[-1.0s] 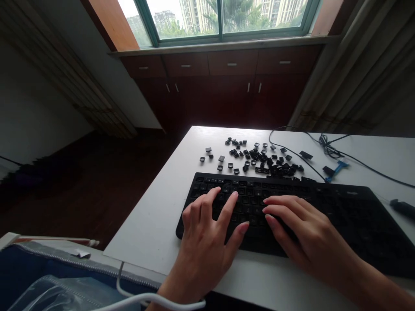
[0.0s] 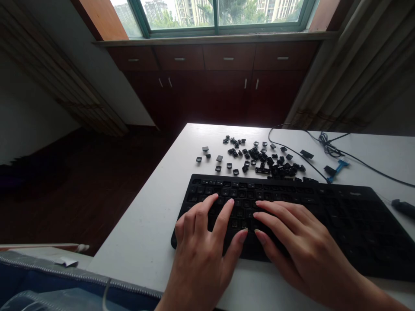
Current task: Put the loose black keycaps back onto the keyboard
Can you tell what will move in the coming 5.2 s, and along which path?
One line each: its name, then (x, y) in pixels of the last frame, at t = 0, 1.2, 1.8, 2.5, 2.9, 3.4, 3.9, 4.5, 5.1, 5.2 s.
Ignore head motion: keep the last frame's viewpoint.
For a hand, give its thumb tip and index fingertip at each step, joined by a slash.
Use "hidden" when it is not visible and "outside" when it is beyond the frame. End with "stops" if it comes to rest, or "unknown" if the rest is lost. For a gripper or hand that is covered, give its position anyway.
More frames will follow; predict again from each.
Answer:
left hand: (236, 229)/(233, 201) (231, 232)/(236, 204) (224, 233)/(225, 205) (234, 231)/(236, 203) (232, 230)/(233, 204) (224, 229)/(230, 202) (230, 225)/(240, 202) (223, 228)/(227, 201) (229, 159)/(234, 143) (222, 152)/(227, 138)
right hand: (265, 234)/(257, 218) (267, 236)/(260, 213) (267, 240)/(256, 223) (267, 241)/(264, 219) (267, 238)/(261, 219) (265, 241)/(259, 218) (266, 238)/(262, 219) (267, 238)/(261, 217) (275, 219)/(269, 199) (278, 189)/(270, 176)

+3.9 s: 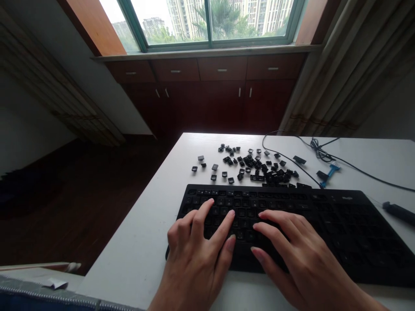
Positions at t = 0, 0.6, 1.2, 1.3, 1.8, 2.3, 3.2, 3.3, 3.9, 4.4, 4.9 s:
small black keycap: hidden hidden hidden hidden (256, 157) (244, 163) (230, 170) (232, 172) (268, 157) stops
left hand: (225, 236)/(235, 212) (218, 240)/(222, 211) (222, 170)/(227, 154) (216, 163)/(220, 149) (216, 176)/(220, 172) (226, 181)/(232, 167) (225, 174)/(231, 166) (225, 174)/(233, 166) (197, 159)/(201, 156) (203, 167)/(204, 163) (213, 174)/(211, 170)
right hand: (262, 249)/(257, 228) (263, 249)/(256, 227) (269, 228)/(263, 208) (271, 198)/(263, 184) (263, 159)/(254, 158) (250, 167)/(245, 162) (239, 180)/(232, 169) (238, 181)/(230, 166) (270, 157)/(269, 155) (271, 159)/(271, 159) (271, 161)/(271, 160)

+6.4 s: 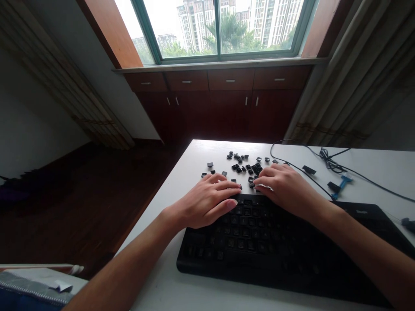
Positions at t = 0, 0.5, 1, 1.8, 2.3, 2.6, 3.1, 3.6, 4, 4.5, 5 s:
left hand: (235, 204)/(247, 192) (235, 201)/(246, 191) (249, 171)/(254, 165) (255, 175)/(256, 175) (246, 211)/(250, 201) (234, 258)/(235, 226) (237, 262)/(238, 231) (239, 263)/(243, 231) (232, 262)/(237, 234) (238, 265)/(240, 235) (238, 267)/(239, 235)
right hand: (259, 186)/(255, 187) (255, 185)/(256, 189) (288, 175)/(287, 172) (265, 181)/(263, 176) (274, 194)/(268, 184) (279, 269)/(273, 238) (280, 278)/(269, 250) (291, 273)/(281, 246) (300, 173)/(302, 173) (291, 174)/(299, 176) (291, 181)/(292, 177)

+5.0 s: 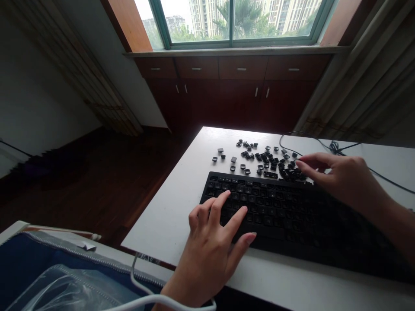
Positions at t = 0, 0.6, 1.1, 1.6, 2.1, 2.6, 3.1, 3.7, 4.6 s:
small black keycap: (298, 162) (241, 206) (241, 209) (240, 206) (239, 207) (240, 200) hidden hidden hidden
left hand: (246, 233)/(247, 208) (238, 230)/(237, 206) (237, 231)/(238, 208) (238, 231)/(240, 210) (236, 229)/(235, 206) (225, 223)/(229, 203) (220, 218)/(223, 197) (226, 220)/(227, 198) (232, 218)/(236, 200)
right hand: (299, 166)/(299, 163) (251, 213)/(243, 207) (251, 213)/(245, 211) (254, 222)/(243, 218) (251, 214)/(242, 209) (249, 184)/(244, 184) (222, 174)/(227, 177) (223, 176)/(228, 178) (284, 217)/(279, 206)

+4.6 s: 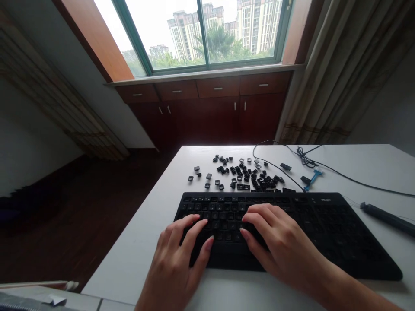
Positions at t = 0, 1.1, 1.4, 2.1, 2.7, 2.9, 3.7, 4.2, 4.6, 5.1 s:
small black keycap: (249, 161) (249, 161) (249, 161) (249, 159) (249, 196) (244, 210) (241, 213) (245, 215) stops
left hand: (204, 241)/(206, 221) (208, 249)/(209, 222) (232, 254)/(234, 220) (240, 255)/(249, 219) (237, 246)/(247, 214) (230, 222)/(238, 206) (233, 230)/(239, 211) (201, 179)/(214, 189) (202, 180)/(214, 192) (203, 180)/(214, 193)
right hand: (249, 232)/(243, 222) (240, 245)/(236, 215) (242, 249)/(235, 222) (250, 161)/(248, 156) (255, 199)/(248, 194) (252, 218)/(245, 207) (251, 219)/(243, 209) (253, 219)/(246, 211) (256, 218)/(246, 212) (257, 219)/(246, 215)

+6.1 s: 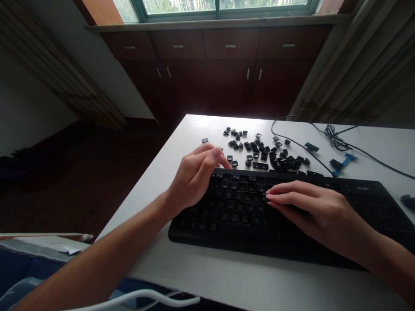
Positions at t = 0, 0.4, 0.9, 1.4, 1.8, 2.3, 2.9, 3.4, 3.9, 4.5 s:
right hand: (282, 207)/(270, 203) (283, 208)/(270, 205) (281, 208)/(274, 205) (284, 211)/(272, 207) (280, 208)/(269, 204) (279, 208)/(269, 207) (279, 206)/(272, 202) (278, 214)/(271, 210) (245, 155)/(246, 160) (239, 165)/(242, 170)

